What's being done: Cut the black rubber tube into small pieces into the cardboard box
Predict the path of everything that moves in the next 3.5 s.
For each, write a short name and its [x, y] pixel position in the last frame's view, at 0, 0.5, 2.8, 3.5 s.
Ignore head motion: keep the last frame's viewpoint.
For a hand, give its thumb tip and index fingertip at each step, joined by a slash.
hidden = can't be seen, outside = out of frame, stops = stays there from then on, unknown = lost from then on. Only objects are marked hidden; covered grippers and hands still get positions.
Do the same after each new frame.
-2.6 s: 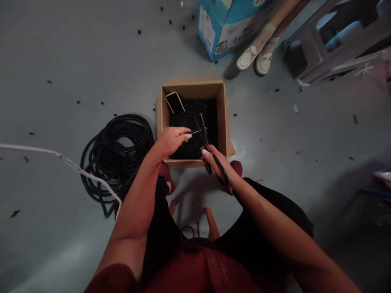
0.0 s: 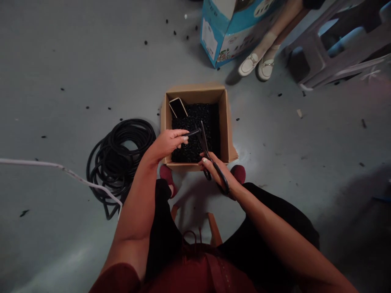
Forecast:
black rubber tube: [192, 133] [195, 137] [193, 142] [191, 131]
left hand: [186, 139]/[192, 136] [190, 142]/[195, 139] [190, 145]/[193, 147] [188, 136]/[192, 135]

